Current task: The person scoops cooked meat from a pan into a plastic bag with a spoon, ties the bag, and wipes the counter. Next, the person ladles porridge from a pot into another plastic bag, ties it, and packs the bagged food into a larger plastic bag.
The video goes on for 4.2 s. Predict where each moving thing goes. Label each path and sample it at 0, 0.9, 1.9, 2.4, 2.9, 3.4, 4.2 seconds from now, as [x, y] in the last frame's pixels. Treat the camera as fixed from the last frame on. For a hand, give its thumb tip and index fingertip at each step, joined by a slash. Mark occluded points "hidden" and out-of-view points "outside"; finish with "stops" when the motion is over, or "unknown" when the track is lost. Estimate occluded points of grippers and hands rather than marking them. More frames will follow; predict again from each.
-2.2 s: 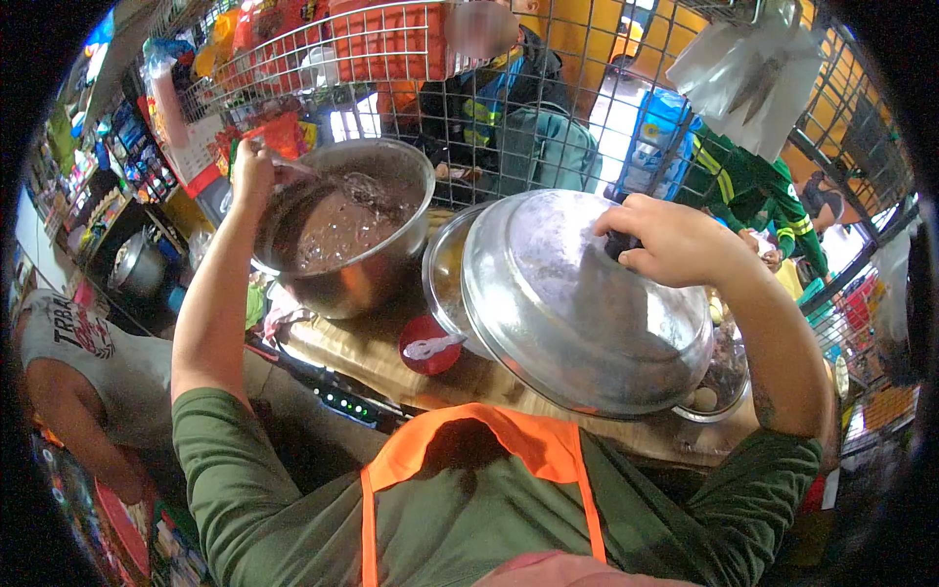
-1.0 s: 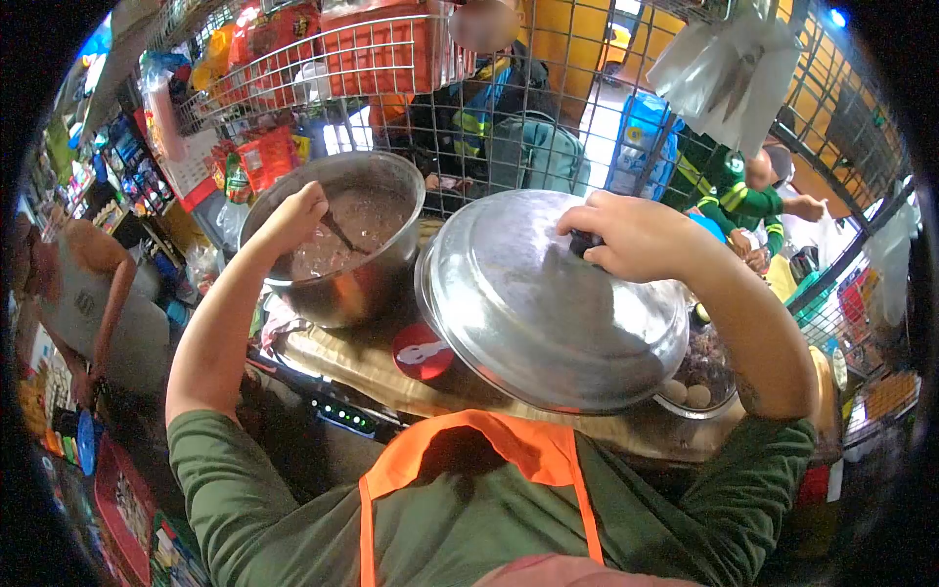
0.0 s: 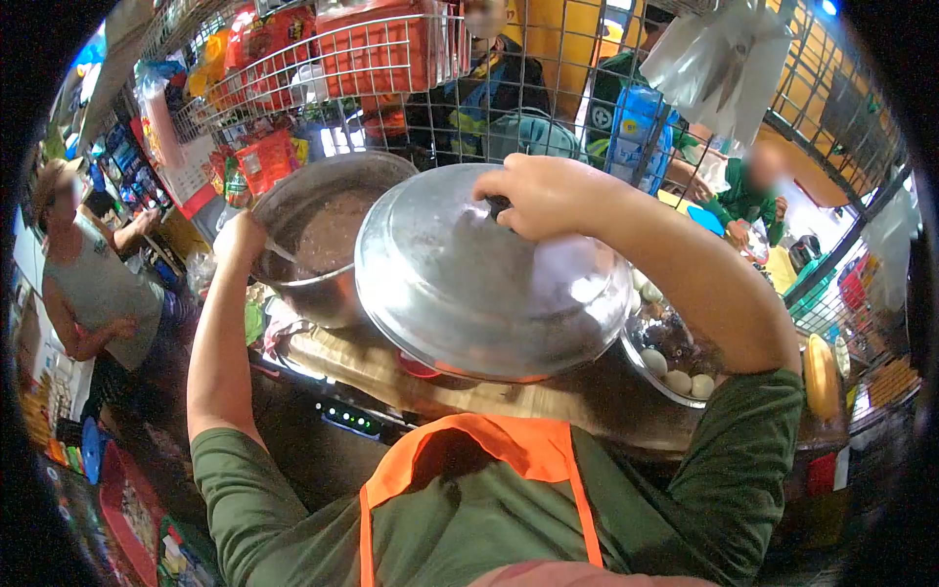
large aluminum pot lid: [494, 270] [315, 212] [333, 207] stops
glass lid with yellow knob: [675, 349] [675, 349] [675, 349] [675, 349] [725, 344] [828, 331] [816, 403]
left hand: [255, 227]/[251, 223] [245, 266]/[244, 269] [241, 284]/[214, 276] [353, 411]/[309, 409] [494, 440]/[461, 426] [593, 423]/[593, 406] [660, 443]/[658, 413]
right hand: [507, 222]/[485, 199] [307, 174]/[298, 166] [535, 285]/[539, 278] [735, 295]/[734, 274] [702, 317]/[699, 298] [805, 258]/[801, 245] [808, 399]/[815, 387]

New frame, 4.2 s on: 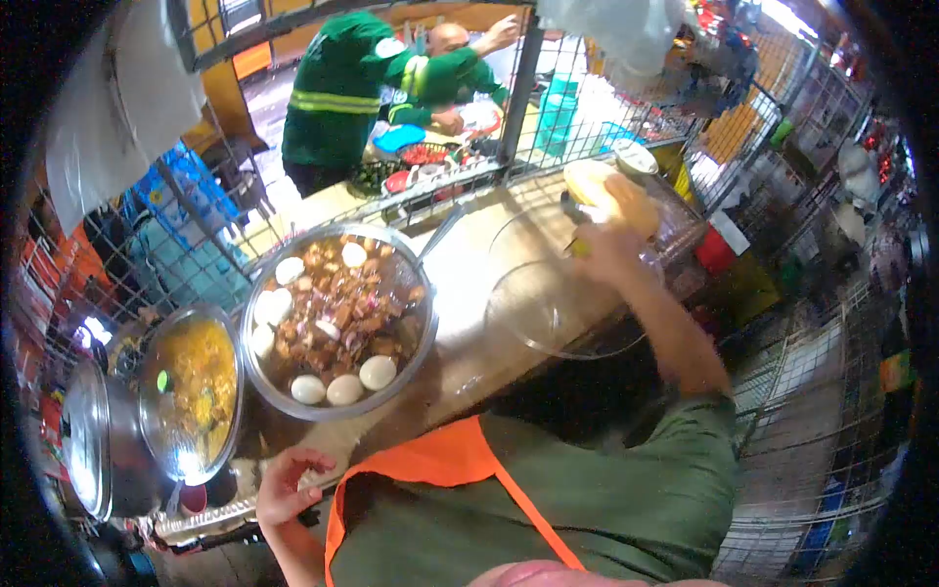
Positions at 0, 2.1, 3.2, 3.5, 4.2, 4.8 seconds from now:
glass lid with yellow knob: [569, 279] [529, 269] stops
clear plastic bag: hidden hidden [508, 285] [541, 285] [527, 346] [440, 463]
left hand: [319, 495]/[315, 456] [508, 443]/[488, 432] [494, 310]/[489, 282] [507, 332]/[507, 325] [447, 409]/[443, 394] [316, 546]/[285, 530]
right hand: [574, 262]/[578, 239] outside [588, 362]/[587, 348] [621, 260]/[620, 238] [538, 324]/[534, 309] [463, 459]/[460, 445]

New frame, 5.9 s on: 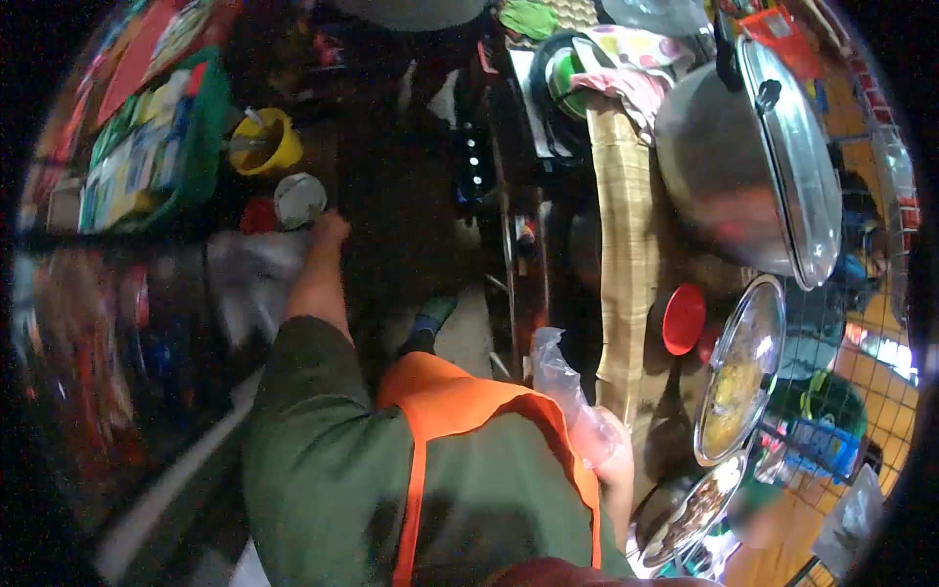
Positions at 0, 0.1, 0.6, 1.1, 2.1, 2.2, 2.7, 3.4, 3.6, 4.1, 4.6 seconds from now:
clear plastic bag: [569, 399] [564, 388] [593, 449] [595, 585] [625, 571] [627, 568] [605, 536] [631, 497] [632, 515] [598, 555] [652, 571]
small white bowl: [299, 200] [300, 199] [313, 204] [607, 512] [650, 474] [650, 474] [650, 474] [650, 474] [633, 494] [586, 538] [646, 550]
left hand: [342, 223]/[335, 215] [336, 221]/[330, 214] [329, 207]/[320, 205] [590, 515]/[591, 514] [618, 573]/[627, 568] [612, 571]/[617, 564] [636, 517]/[636, 520] [657, 459]/[670, 439] [642, 497]/[652, 485] [618, 549]/[623, 531] [678, 568]/[680, 557]
right hand: [575, 435]/[576, 423] [575, 418]/[576, 411] [598, 489]/[609, 469] outside [622, 575]/[643, 571] [638, 568]/[649, 564] [601, 545]/[605, 537] [625, 535]/[626, 530] [630, 538]/[625, 534] [635, 560]/[639, 545] [690, 578]/[700, 567]

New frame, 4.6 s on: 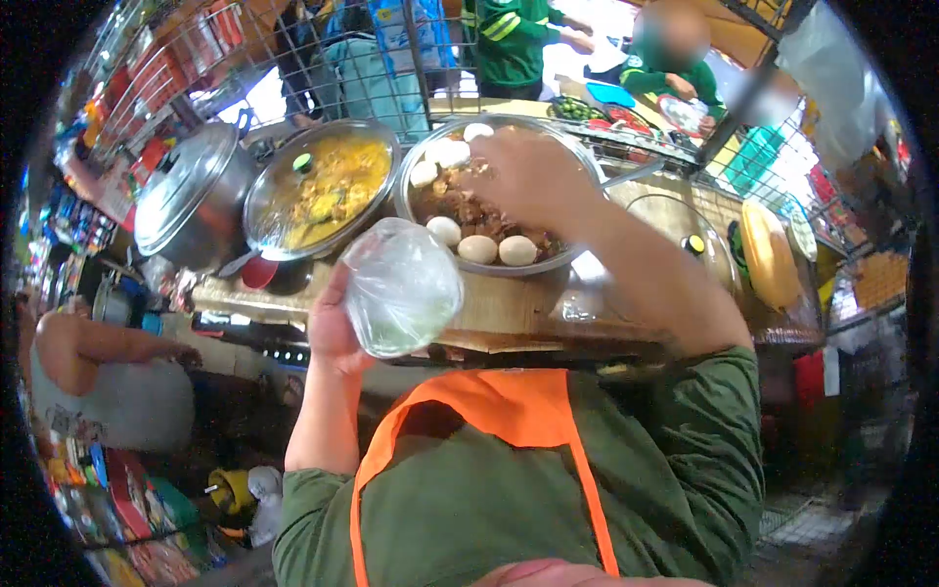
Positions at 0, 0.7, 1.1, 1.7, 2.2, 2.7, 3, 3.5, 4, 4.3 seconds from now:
clear plastic bag: [401, 286] [387, 204] [418, 215] [440, 217] [435, 219] [439, 214] [460, 202] [478, 188] [470, 188] [448, 202]
small white bowl: [403, 291] [392, 210] [416, 220] [433, 220] [429, 223] [435, 217] [456, 205] [475, 191] [465, 192] [444, 206]
metal serving spoon: [628, 176] [580, 131] [581, 165] [589, 182] [598, 170] [592, 176] [581, 149] [517, 121] [567, 114] [576, 167]
left hand: [348, 262]/[395, 241] [321, 198]/[376, 171] [370, 226]/[396, 184] [398, 226]/[408, 189] [367, 228]/[417, 184] [369, 212]/[424, 177] [407, 185]/[454, 162] [424, 160]/[484, 145] [423, 163]/[471, 142] [394, 176]/[437, 160]
right hand: [442, 202]/[460, 179] [603, 127]/[606, 133] [611, 154]/[610, 158] [610, 171]/[601, 169] [624, 152]/[616, 151] [618, 175]/[608, 165] [608, 151]/[599, 141] [557, 97]/[556, 101] [607, 95]/[602, 98] [600, 159]/[597, 157]

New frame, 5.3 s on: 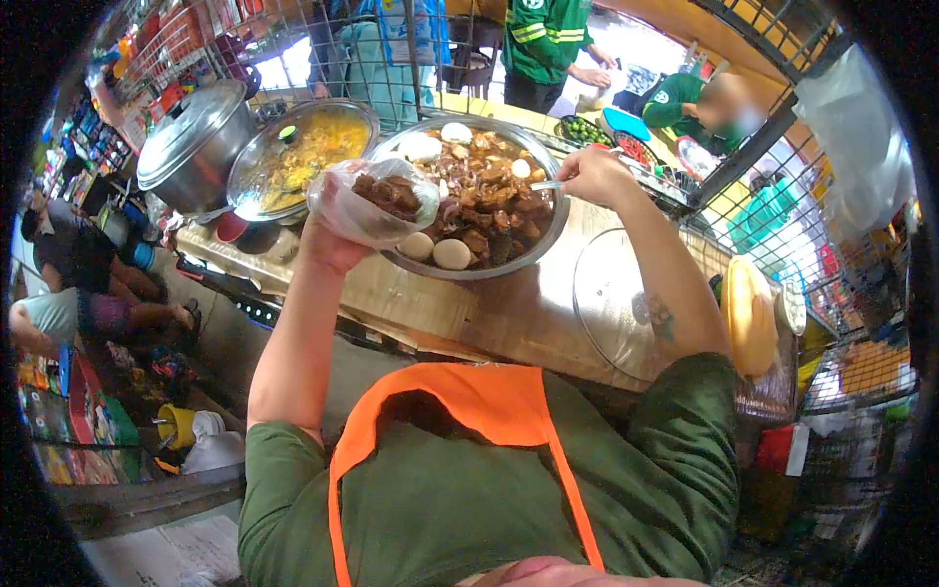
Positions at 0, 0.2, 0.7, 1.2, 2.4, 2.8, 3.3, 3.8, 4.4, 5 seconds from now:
clear plastic bag: [377, 200] [377, 200] [402, 195] [405, 193] [395, 190] [421, 181] [394, 184] [395, 187] stops
small white bowl: [381, 203] [381, 203] [408, 197] [411, 196] [402, 193] [427, 184] [400, 187] stops
metal serving spoon: [540, 186] [544, 185] [496, 157] [440, 153] [543, 181] [481, 132] [532, 180] [550, 180] [529, 177] [545, 159]
right hand: [566, 192]/[563, 182] [571, 187]/[571, 176] [539, 159]/[534, 146] [493, 151]/[486, 148] [572, 188]/[571, 182] [536, 128]/[530, 124] [567, 185]/[564, 182] [582, 182]/[579, 174] [559, 175]/[558, 173] [583, 155]/[581, 153]

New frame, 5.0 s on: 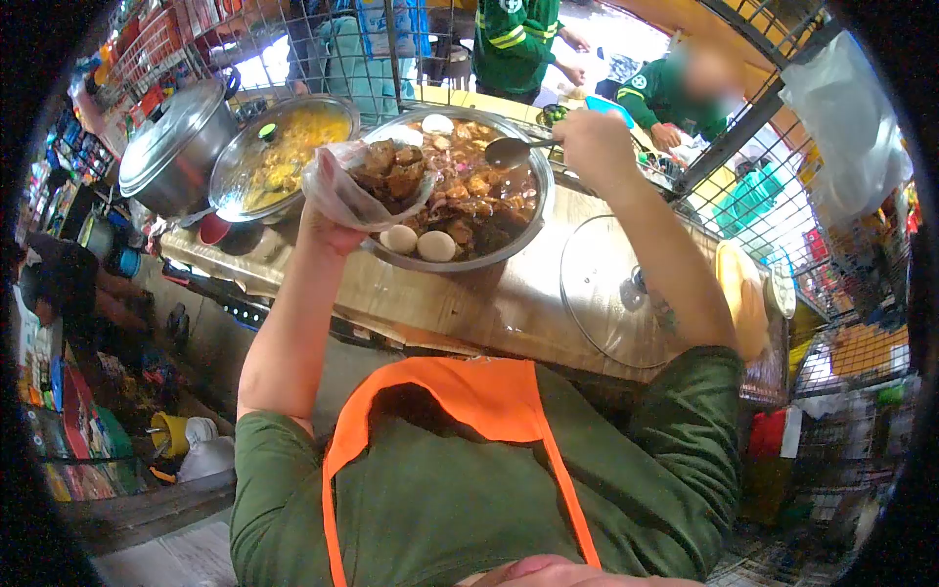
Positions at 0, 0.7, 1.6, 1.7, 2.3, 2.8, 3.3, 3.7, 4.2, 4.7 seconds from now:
metal serving spoon: [528, 147] [529, 172] [444, 103] [441, 119] [447, 152] [482, 109] [511, 153] [527, 176] [523, 164] [474, 123]
left hand: [312, 143]/[394, 145] [306, 152]/[388, 149] [360, 140]/[420, 145] [353, 137]/[420, 141] [381, 157]/[414, 147] [369, 157]/[403, 142] [301, 148]/[380, 144] [302, 151]/[374, 138] [296, 158]/[369, 144] [319, 142]/[394, 138]
right hand: [567, 142]/[565, 141] [557, 175]/[556, 170] [505, 85]/[502, 84] [496, 96]/[498, 96] [482, 141]/[477, 132] [532, 104]/[527, 96] [541, 142]/[543, 142] [557, 178]/[553, 169] [552, 171]/[548, 161] [523, 114]/[520, 105]

